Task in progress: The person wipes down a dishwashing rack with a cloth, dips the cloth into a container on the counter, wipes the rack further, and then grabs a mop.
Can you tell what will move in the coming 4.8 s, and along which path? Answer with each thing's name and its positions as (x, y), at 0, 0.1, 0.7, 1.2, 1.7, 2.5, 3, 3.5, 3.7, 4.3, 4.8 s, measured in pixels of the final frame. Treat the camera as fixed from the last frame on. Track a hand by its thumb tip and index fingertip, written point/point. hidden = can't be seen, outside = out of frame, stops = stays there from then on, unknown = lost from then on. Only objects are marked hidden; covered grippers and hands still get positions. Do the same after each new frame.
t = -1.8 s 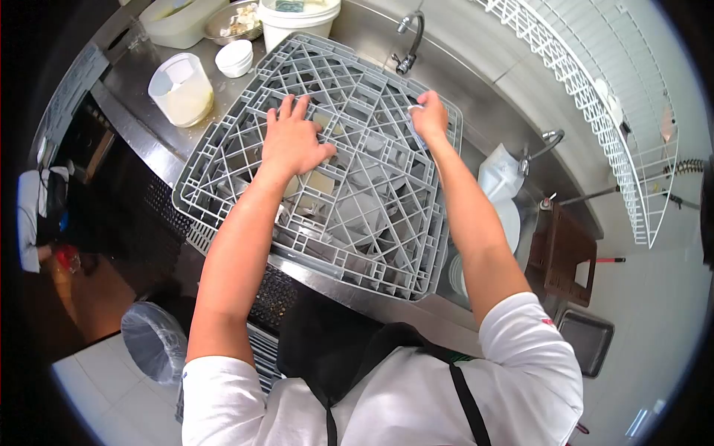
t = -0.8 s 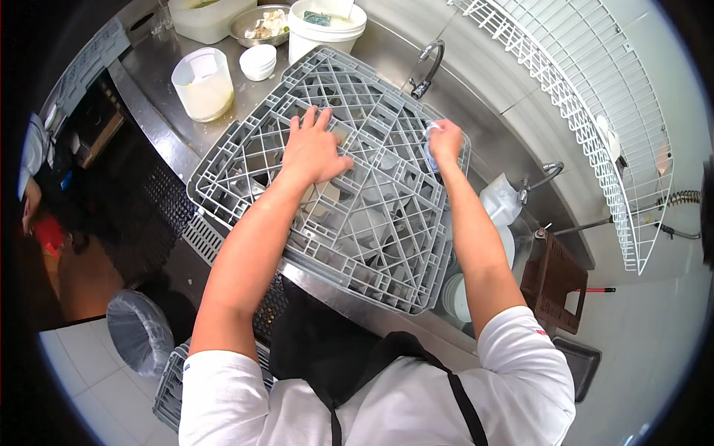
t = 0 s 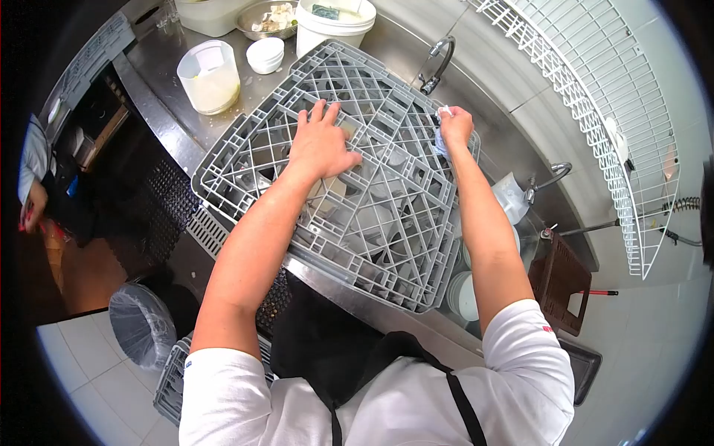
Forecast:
gray plastic dishwashing rack: (348, 173) (348, 171) (346, 182) (355, 181) (358, 182) (323, 182) (315, 182) (308, 169) (307, 175) (336, 173) (331, 169)
light blue cloth: (442, 136) (440, 137) (443, 117) (446, 145) (420, 167) (428, 167) (426, 167) (430, 166) (425, 158) (306, 103) (343, 124)
left hand: (355, 158)/(343, 137) (358, 159)/(347, 138) (364, 162)/(349, 144) (364, 160)/(350, 143) (362, 163)/(352, 142) (304, 185)/(306, 148) (302, 186)/(300, 148) (302, 185)/(300, 148) (296, 178)/(292, 151) (284, 169)/(268, 118) (284, 165)/(266, 118)
right hand: (440, 107)/(444, 112) (431, 111)/(437, 116) (442, 109)/(445, 110) (450, 136)/(450, 131) (412, 170)/(425, 144) (419, 174)/(438, 150) (418, 170)/(438, 154) (424, 165)/(440, 155) (433, 138)/(433, 147) (309, 128)/(306, 111) (350, 143)/(346, 134)

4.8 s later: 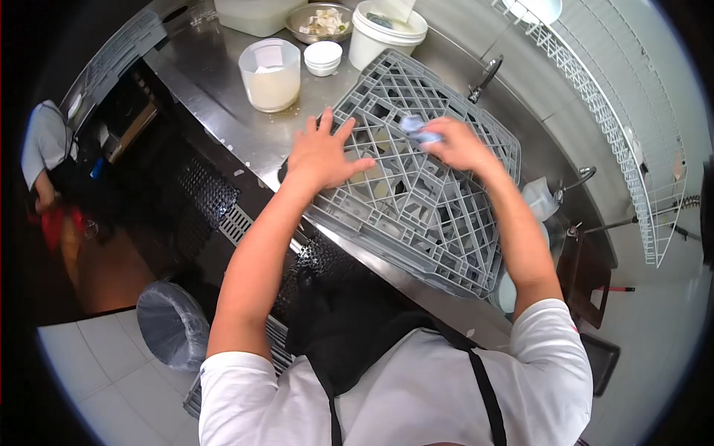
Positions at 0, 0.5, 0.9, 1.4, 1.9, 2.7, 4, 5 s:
light blue cloth: (418, 129) (442, 129) (435, 95) (398, 103) (413, 96) (379, 112) (344, 129) (349, 163)
left hand: (370, 164)/(348, 119) (371, 163)/(352, 119) (371, 161)/(353, 117) (370, 161)/(351, 118) (372, 163)/(350, 118) (371, 164)/(348, 114) (326, 121)/(319, 119) (327, 119)/(317, 118)
right hand: (426, 147)/(420, 138) (444, 129)/(444, 127) (433, 102)/(434, 89) (404, 113)/(402, 108) (412, 101)/(414, 89) (380, 115)/(386, 107) (355, 134)/(346, 128) (355, 162)/(350, 152)

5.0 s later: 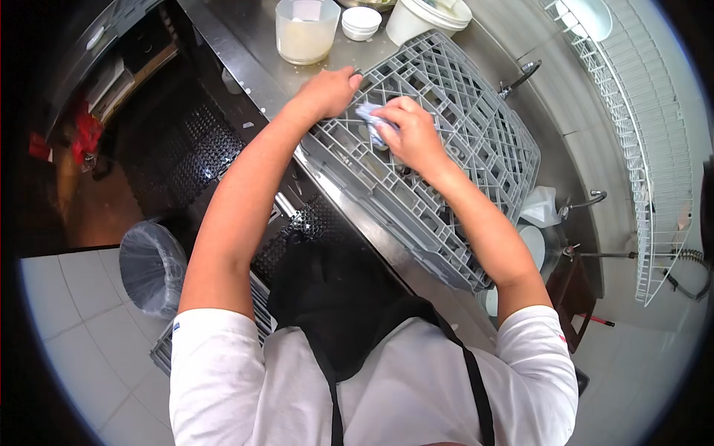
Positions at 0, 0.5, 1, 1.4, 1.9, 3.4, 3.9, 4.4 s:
gray plastic dishwashing rack: (430, 151) (430, 154) (430, 156) (435, 149) (437, 155) (469, 191) (469, 190) (462, 184)
light blue cloth: (375, 123) (377, 119) (390, 122) (388, 127) (468, 193) (470, 202) (468, 214) (490, 229)
left hand: (359, 77)/(348, 75) (361, 76)/(348, 77) (360, 78)/(345, 75) (368, 85)/(343, 69) (369, 85)/(344, 71) (462, 201)/(485, 201) (458, 208)/(477, 212) (467, 238)/(487, 235)
right hand: (381, 124)/(378, 113) (376, 127)/(374, 116) (392, 122)/(390, 109) (388, 137)/(387, 120) (468, 206)/(461, 196) (487, 233)/(491, 221) stops

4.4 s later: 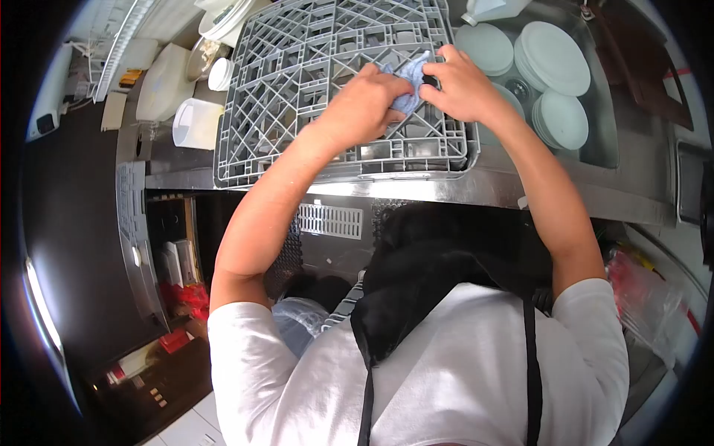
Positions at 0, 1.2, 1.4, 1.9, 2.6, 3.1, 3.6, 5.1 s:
gray plastic dishwashing rack: (340, 87) (338, 78) (335, 78) (337, 77) (343, 77) (354, 79) (336, 72) (338, 100)
light blue cloth: (408, 85) (388, 90) (399, 92) (374, 84) (413, 52) (412, 62) (404, 59) (289, 108)
left hand: (397, 118)/(412, 93) (371, 98)/(388, 86) (382, 104)/(401, 94) (349, 79)/(362, 70) (404, 51)/(410, 36) (401, 60)/(413, 44) (394, 59)/(404, 44) (246, 112)/(218, 118)
right hand: (423, 90)/(426, 73) (423, 84)/(418, 73) (420, 84)/(415, 72) (421, 86)/(417, 73) (420, 88)/(416, 77) (428, 98)/(424, 82) (446, 56)/(456, 54) (284, 104)/(289, 86)

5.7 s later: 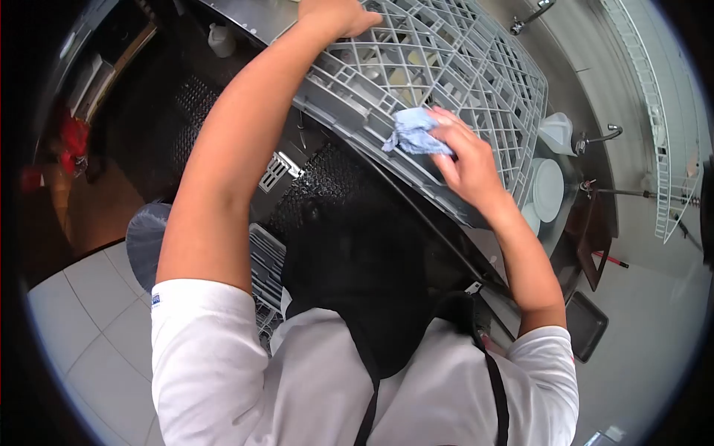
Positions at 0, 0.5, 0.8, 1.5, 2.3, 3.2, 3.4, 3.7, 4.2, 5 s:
gray plastic dishwashing rack: (430, 95) (424, 85) (428, 88) (417, 75) (390, 31) (396, 28) (398, 29) (412, 46) (435, 70) (442, 72)
light blue cloth: (417, 132) (429, 153) (393, 114) (411, 35) outside outside outside outside outside (399, 2)
left hand: (375, 17)/(340, 3) (368, 18)/(337, 10) (372, 17)/(338, 3) (377, 24)/(341, 6) (376, 40)/(339, 14) (381, 40)/(345, 15) (383, 40)/(345, 16) (384, 39)/(345, 15) (373, 27)/(348, 14) (366, 30)/(351, 15)
right hand: (431, 152)/(430, 133) (440, 174)/(439, 166) (393, 130)/(385, 115) (431, 5)/(436, 10) outside outside outside outside outside outside

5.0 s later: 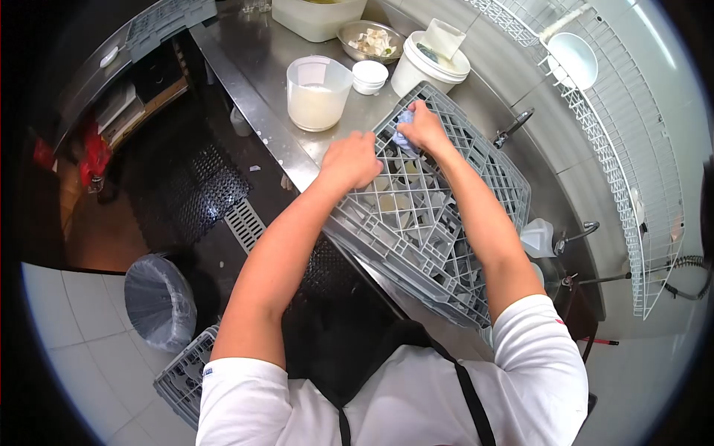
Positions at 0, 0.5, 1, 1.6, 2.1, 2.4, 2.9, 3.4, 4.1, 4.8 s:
gray plastic dishwashing rack: (433, 201) (432, 206) (435, 202) (425, 206) (427, 212) (428, 212) (430, 216) (423, 224) (416, 227) (418, 228)
light blue cloth: (404, 130) (419, 136) (408, 149) (367, 140) (366, 149) (377, 150) (371, 169) (369, 190) (349, 192) (351, 193)
left hand: (376, 162)/(365, 145) (377, 161)/(365, 144) (377, 169)/(364, 147) (358, 198)/(329, 161) (353, 178)/(329, 157) (356, 184)/(339, 154) (338, 181)/(342, 163) (334, 185)/(342, 163) stops
right hand: (399, 125)/(412, 109) (421, 130)/(417, 117) (415, 149)/(410, 135) (361, 141)/(362, 138) (376, 150)/(367, 140) (384, 158)/(376, 148) (385, 182)/(367, 176) (367, 205)/(360, 194) (364, 206)/(356, 204) (365, 205)/(359, 203)

